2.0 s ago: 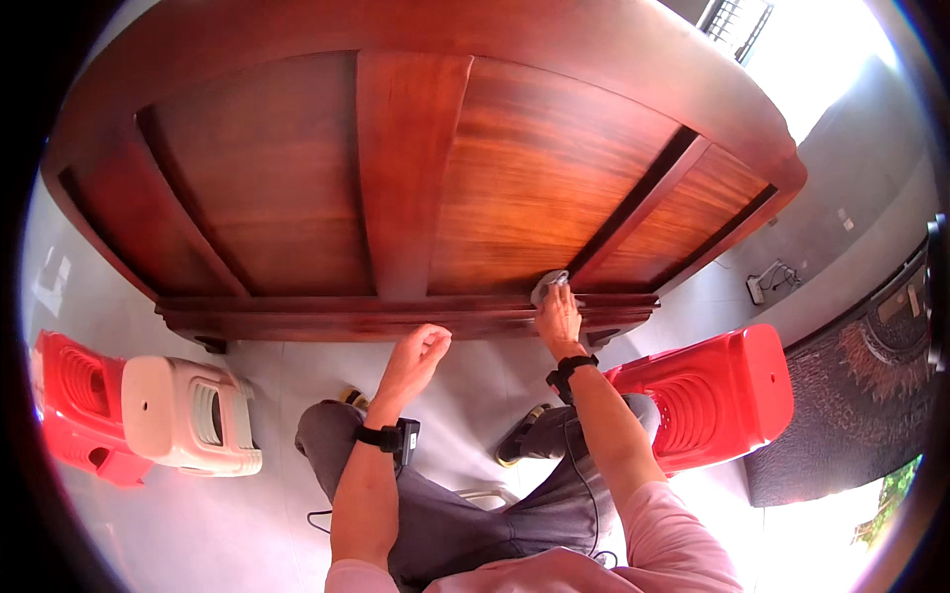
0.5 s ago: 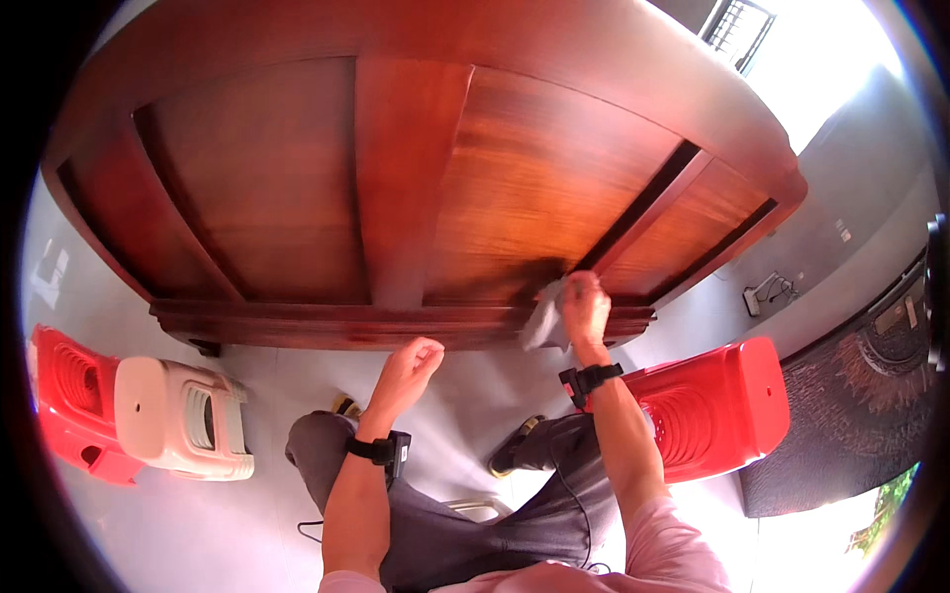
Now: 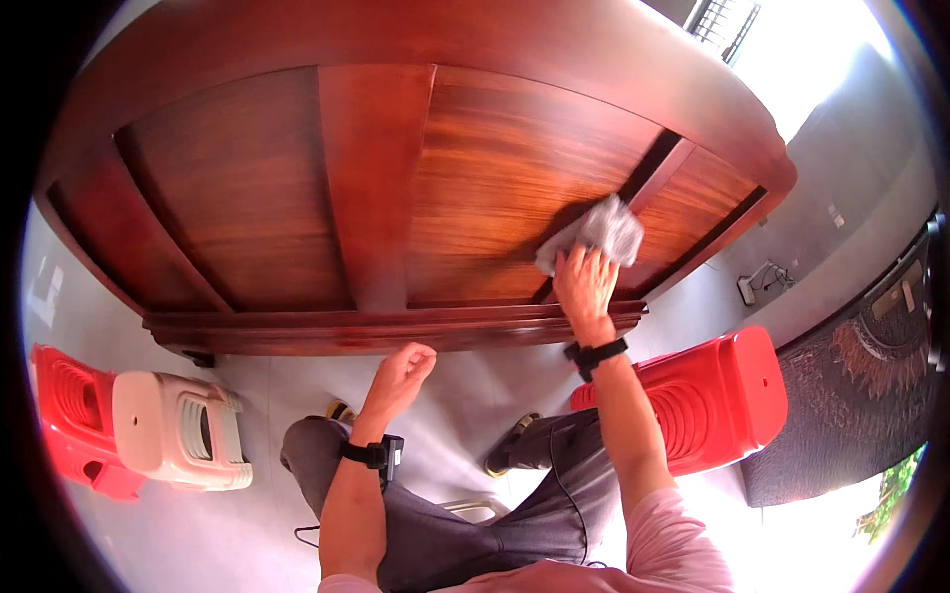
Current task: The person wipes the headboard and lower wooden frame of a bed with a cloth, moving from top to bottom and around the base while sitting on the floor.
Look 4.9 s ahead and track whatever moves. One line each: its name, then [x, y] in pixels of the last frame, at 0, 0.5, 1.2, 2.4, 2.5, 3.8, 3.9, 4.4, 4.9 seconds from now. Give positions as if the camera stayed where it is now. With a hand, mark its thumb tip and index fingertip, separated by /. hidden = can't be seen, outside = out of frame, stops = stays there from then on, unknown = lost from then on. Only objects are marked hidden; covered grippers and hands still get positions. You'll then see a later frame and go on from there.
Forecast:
grey cleaning cloth: [597, 234] [531, 306] [441, 254] [499, 334] [488, 361] [365, 327] [426, 324] [353, 341] [495, 343]
left hand: [433, 360]/[431, 355] [429, 360]/[428, 355] [425, 358]/[421, 352] [411, 369]/[409, 370] [417, 371]/[415, 368] [388, 320]/[371, 314] [427, 335]/[404, 319] [356, 337]/[352, 332] [496, 346]/[490, 340]
right hand: [566, 254]/[580, 247] [521, 318]/[517, 306] [448, 264]/[460, 230] [482, 335]/[497, 324] [482, 345]/[495, 342] [508, 410]/[502, 391] [508, 412]/[501, 392] [516, 411]/[510, 403] [534, 398]/[529, 383]

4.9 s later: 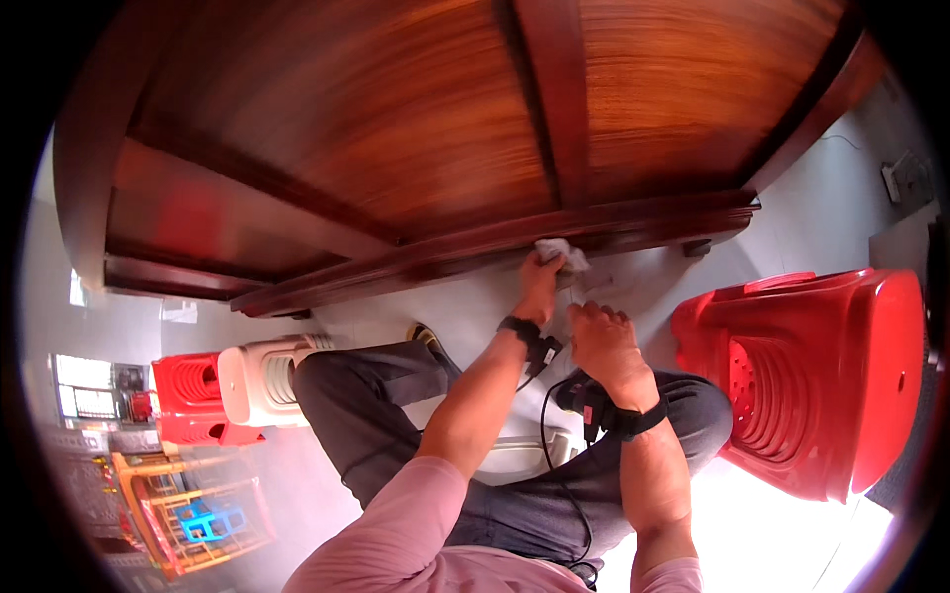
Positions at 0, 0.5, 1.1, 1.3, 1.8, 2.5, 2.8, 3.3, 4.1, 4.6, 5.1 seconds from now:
grey cleaning cloth: [560, 254] [424, 285] [541, 282] [442, 302] [467, 295] [514, 281] [566, 257] [509, 274] [506, 340] [614, 254] [562, 265]
left hand: [559, 258]/[555, 250] [438, 293]/[429, 278] [528, 299]/[529, 291] [450, 287]/[457, 275] [447, 284]/[458, 270] [529, 288]/[527, 278] [554, 262]/[566, 254] [514, 268]/[518, 261] [502, 314]/[515, 313] [429, 238]/[445, 234] [367, 245]/[381, 239]
right hand: [583, 335]/[579, 315] [604, 312]/[615, 298] [594, 318]/[601, 298] [593, 319]/[600, 302] [583, 333]/[590, 316] [586, 327]/[593, 307] [590, 332]/[596, 312] [601, 329]/[610, 313] [552, 331]/[556, 298] [595, 259]/[624, 242] [549, 271]/[582, 249]

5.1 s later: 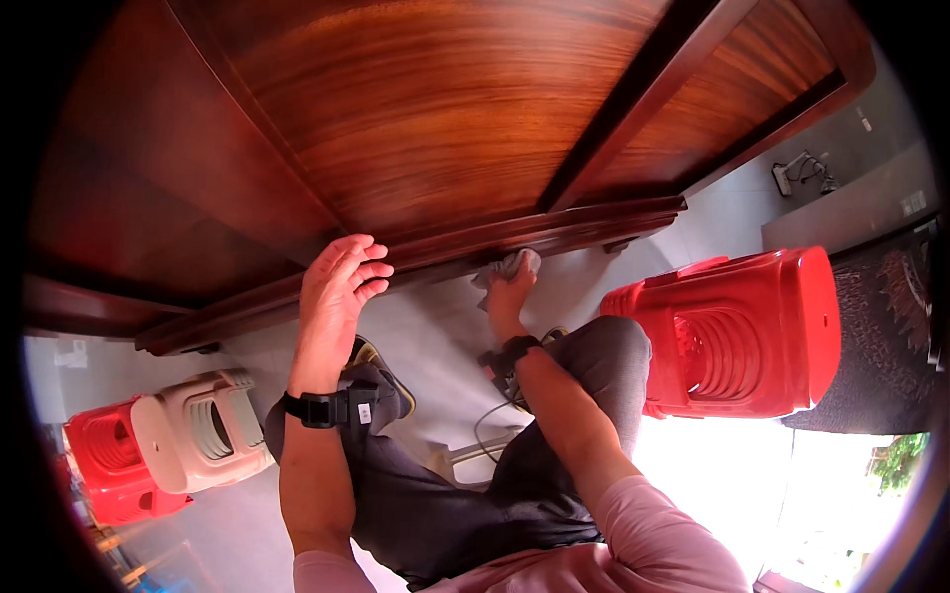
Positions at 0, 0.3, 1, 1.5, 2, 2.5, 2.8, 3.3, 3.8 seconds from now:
grey cleaning cloth: [508, 267] [512, 270] [458, 292] [509, 267] [523, 267] [494, 271] [515, 265] [476, 267] [375, 287]
left hand: [360, 247]/[369, 240] [364, 244]/[372, 236] [378, 231]/[387, 226] [405, 222]/[412, 218] [394, 225]/[401, 220] [392, 224]/[398, 219] [379, 227]/[387, 222] [341, 235]/[352, 227] [291, 245]/[304, 235]
right hand: [496, 274]/[526, 251] [499, 283]/[524, 253] [454, 316]/[469, 275] [486, 292]/[508, 257] [514, 283]/[538, 249] [485, 304]/[482, 263] [511, 295]/[521, 260] [472, 281]/[484, 251] [341, 316]/[327, 304]

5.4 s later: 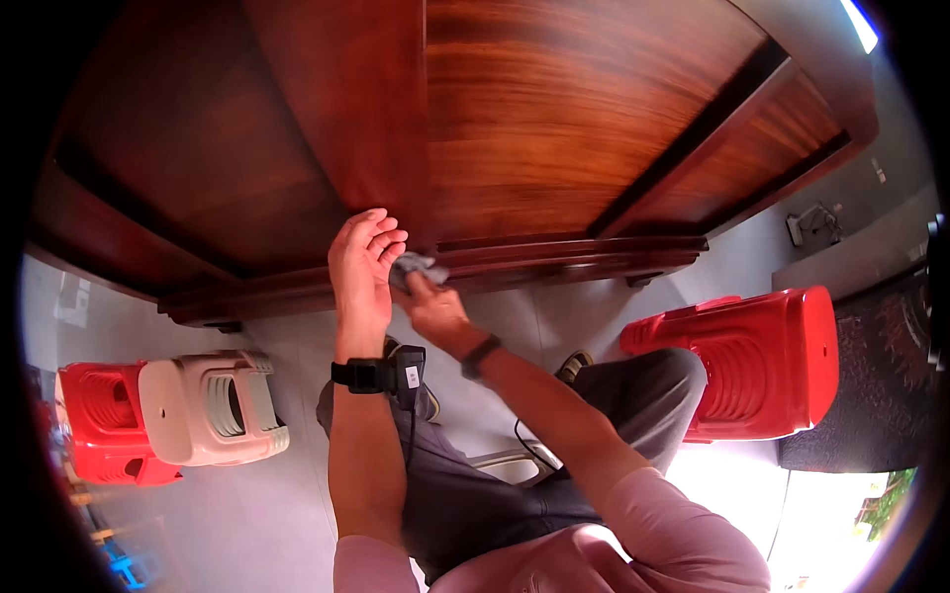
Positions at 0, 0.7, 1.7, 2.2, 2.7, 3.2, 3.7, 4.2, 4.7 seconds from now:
grey cleaning cloth: [416, 270] [618, 285] [619, 273] [614, 267] [537, 260] [644, 258] [593, 244] [711, 151] [625, 227]
left hand: [371, 217]/[380, 213] [376, 218]/[384, 213] [403, 221]/[405, 222] [408, 221]/[414, 220] [418, 217]/[421, 217] [445, 210]/[455, 214] [438, 210]/[444, 214] [429, 220]/[435, 220] [421, 221]/[426, 220]
right hand: [411, 305]/[389, 285] [619, 276]/[632, 269] [606, 277]/[617, 268] [600, 269]/[617, 259] [532, 286]/[531, 262] [642, 257]/[654, 244] [592, 264]/[598, 234] [706, 192]/[721, 161] [611, 234]/[641, 218]

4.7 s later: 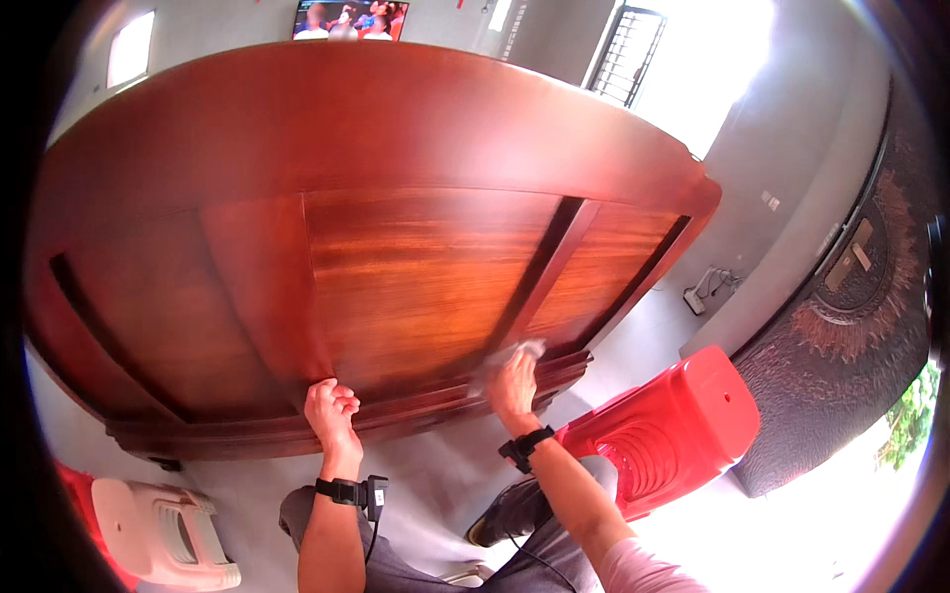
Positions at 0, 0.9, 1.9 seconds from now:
grey cleaning cloth: [508, 363] [570, 258] [663, 186]
left hand: [331, 382]/[335, 380] [332, 382]/[335, 381] [380, 384]/[381, 385]
right hand: [496, 372]/[520, 352] [586, 268]/[605, 237] [651, 183]/[689, 170]

